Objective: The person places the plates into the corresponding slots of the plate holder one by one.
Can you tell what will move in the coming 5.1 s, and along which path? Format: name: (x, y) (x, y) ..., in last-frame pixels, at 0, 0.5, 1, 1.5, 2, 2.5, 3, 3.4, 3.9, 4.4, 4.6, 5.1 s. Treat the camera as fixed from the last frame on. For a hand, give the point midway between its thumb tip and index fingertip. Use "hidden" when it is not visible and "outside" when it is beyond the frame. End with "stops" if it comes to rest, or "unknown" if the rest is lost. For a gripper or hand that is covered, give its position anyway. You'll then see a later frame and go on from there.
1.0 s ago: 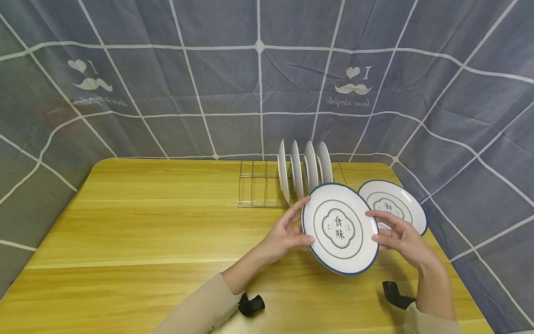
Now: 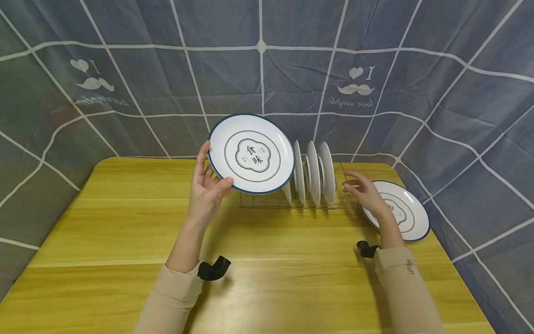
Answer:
white plate with blue rim: (252, 154) (239, 153) (258, 158) (270, 163) (273, 169) (273, 172) stops
left hand: (218, 159) (217, 160) (248, 160) (265, 163) (272, 171) (274, 176) (274, 176) (272, 177) (307, 206) (342, 219) (345, 220) (349, 216)
right hand: (342, 179) (340, 181) (340, 181) (341, 182) (341, 182) (341, 182) (341, 182) (348, 178) (397, 187) (433, 202) (436, 209) (426, 214)

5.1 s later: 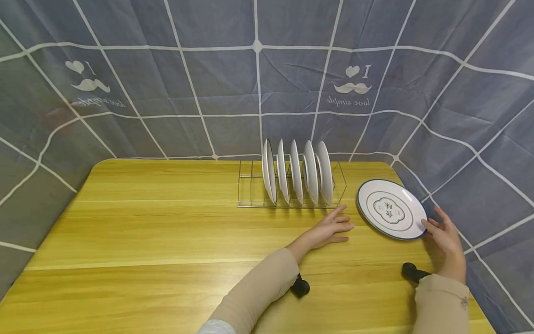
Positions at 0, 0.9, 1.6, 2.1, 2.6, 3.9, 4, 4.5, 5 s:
larger white plate with blue rim: (391, 210) (381, 222) (389, 214) (385, 198) (361, 181) (244, 130) (235, 130) (220, 138) (245, 153)
left hand: (347, 215) (347, 215) (355, 211) (353, 196) (332, 181) (208, 138) (198, 137) (201, 148) (236, 160)
right hand: (425, 212) (403, 229) (415, 224) (413, 208) (392, 187) (339, 176) stops

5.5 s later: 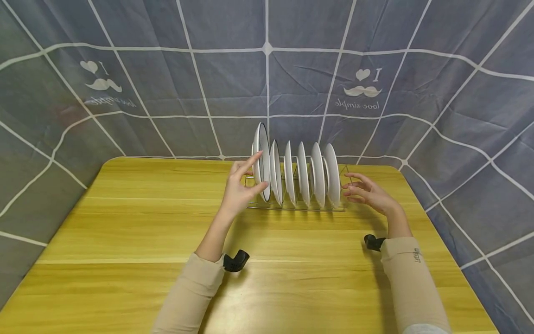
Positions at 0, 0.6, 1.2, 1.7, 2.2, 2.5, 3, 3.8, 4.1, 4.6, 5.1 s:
white plate with blue rim: (276, 173) (276, 173) (276, 173) (274, 170) (267, 164) (265, 163) (265, 162) (265, 162) (263, 162) (263, 157) (266, 155)
larger white plate with blue rim: (261, 161) (263, 168) (262, 167) (260, 166) (255, 154) (254, 154) (254, 153) (254, 153) (253, 153) (259, 147) (264, 143)
wire plate rack with plates: (296, 186) (296, 186) (296, 186) (295, 188) (286, 192) (282, 193) (283, 194) (283, 194) (280, 193) (276, 191) (270, 190)
left hand: (262, 169) (263, 177) (264, 185) (261, 185) (237, 165) (236, 162) (253, 184) (315, 224) (311, 223) (290, 223) (265, 219)
right hand: (345, 181) (345, 181) (345, 181) (343, 187) (324, 211) (316, 216) (330, 196) (324, 198) (323, 200) (309, 212) (290, 216)

